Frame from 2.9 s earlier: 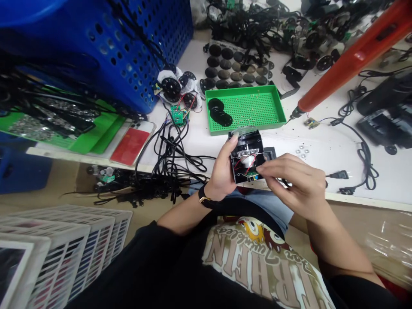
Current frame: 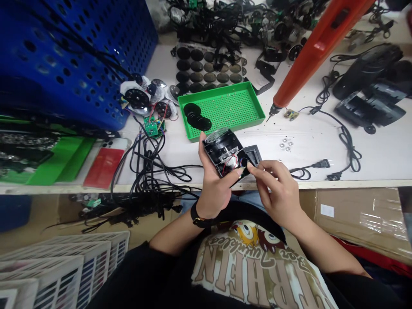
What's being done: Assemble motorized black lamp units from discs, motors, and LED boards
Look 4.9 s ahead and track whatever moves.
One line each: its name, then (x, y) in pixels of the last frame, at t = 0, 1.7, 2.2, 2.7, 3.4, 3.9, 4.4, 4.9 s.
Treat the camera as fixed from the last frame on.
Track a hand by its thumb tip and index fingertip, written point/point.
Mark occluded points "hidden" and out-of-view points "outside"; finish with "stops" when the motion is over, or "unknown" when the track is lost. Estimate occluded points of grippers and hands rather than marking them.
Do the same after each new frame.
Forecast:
black lamp housing half with motor, wiring and cord: (226, 154) (237, 157) (242, 156) (220, 160) (221, 160) (219, 162) (220, 160) (214, 149)
black vented lamp cover shell: (382, 96) (380, 116) (312, 146) (245, 161) (253, 158) (240, 160) (234, 158) (230, 150)
left hand: (249, 163)/(202, 131) (224, 159)/(215, 130) (207, 152)/(213, 131) (219, 167)/(207, 140) (226, 180)/(209, 142) (239, 181)/(207, 143) (243, 163)/(211, 139) (228, 145)/(221, 134)
right hand: (260, 177)/(246, 166) (365, 125)/(389, 121) (297, 173)/(336, 139) (243, 183)/(262, 150) (251, 184)/(273, 149) (245, 182)/(261, 149) (239, 184)/(253, 144) (231, 178)/(253, 140)

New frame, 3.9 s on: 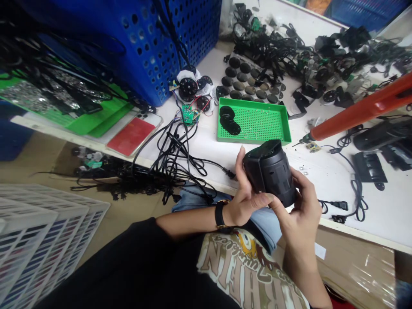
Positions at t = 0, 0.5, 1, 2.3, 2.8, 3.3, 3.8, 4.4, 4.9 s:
black lamp housing half with motor, wiring and cord: (250, 168) (248, 166) (247, 155) (252, 153) (249, 164) (240, 165) (253, 156) (277, 182) (274, 185)
black vented lamp cover shell: (274, 173) (268, 170) (267, 161) (277, 158) (272, 170) (260, 171) (262, 158) (287, 196) (284, 196)
left hand: (270, 192)/(239, 147) (274, 177)/(242, 144) (264, 156)/(254, 143) (255, 146)/(256, 134) (266, 168)/(247, 134) (279, 195)/(241, 144) (264, 152)/(261, 148) (289, 224)/(278, 172) (290, 220)/(279, 179)
right hand: (265, 194)/(290, 169) (258, 195)/(284, 162) (255, 187)/(287, 159) (257, 188)/(297, 161) (257, 198)/(299, 171) (254, 204)/(286, 176) (261, 195)/(296, 169) (292, 193)/(280, 170) (290, 191)/(276, 175)

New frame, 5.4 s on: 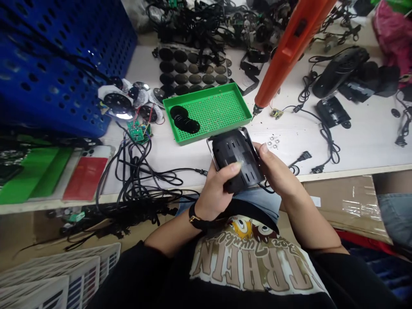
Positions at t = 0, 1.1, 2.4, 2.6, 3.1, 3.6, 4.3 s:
black lamp housing half with motor, wiring and cord: (232, 158) (211, 152) (241, 170) (243, 166) (237, 156) (232, 153) (239, 152)
black vented lamp cover shell: (236, 160) (215, 153) (243, 180) (245, 175) (239, 157) (232, 146) (241, 152)
left hand: (240, 162)/(240, 147) (220, 155)/(219, 142) (249, 190)/(229, 145) (253, 191)/(239, 146) (232, 151)/(241, 145) (219, 135)/(237, 135) (237, 147)/(244, 140)
right hand: (262, 140)/(237, 143) (245, 171)/(244, 173) (245, 164)/(236, 156) (258, 139)/(238, 143) (267, 135)/(242, 136) (250, 185)/(259, 146) unknown

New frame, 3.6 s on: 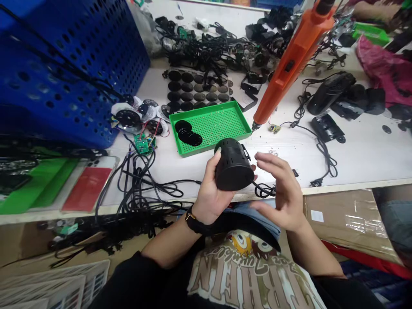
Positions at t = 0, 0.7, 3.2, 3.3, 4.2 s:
black lamp housing half with motor, wiring and cord: (233, 167) (240, 166) hidden outside hidden
black vented lamp cover shell: (232, 160) (242, 166) hidden outside hidden
left hand: (221, 150)/(238, 150) (238, 162)/(244, 155) (244, 186)/(236, 169) (243, 185)/(236, 169) (243, 180)/(237, 166)

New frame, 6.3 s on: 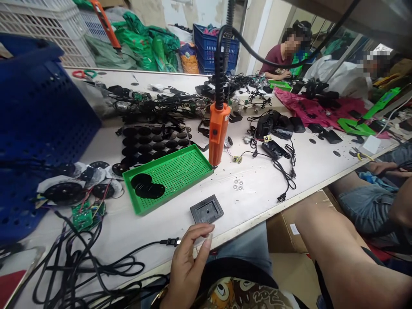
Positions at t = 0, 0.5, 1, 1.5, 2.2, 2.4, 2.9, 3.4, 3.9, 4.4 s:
silver motor with black disc, wired board and cord: (248, 139) (248, 139) (245, 137) (347, 96) (255, 151) (251, 156) (244, 193) (232, 217) (234, 197) (227, 188)
left hand: (206, 240)/(209, 232) (194, 241)/(198, 233) (199, 243)/(205, 235) (200, 244)/(208, 235) (203, 251)/(208, 243) (202, 248)/(207, 240) (221, 219)/(223, 200) (226, 218)/(228, 213) (236, 209)/(232, 193) (216, 223)/(212, 204)

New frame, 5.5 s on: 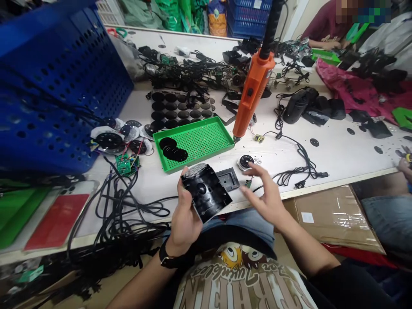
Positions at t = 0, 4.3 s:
black lamp housing half shell: (206, 192) (180, 182)
left hand: (184, 186)/(191, 168) (153, 174)/(168, 158)
right hand: (244, 188)/(248, 164) (261, 179)/(264, 166)

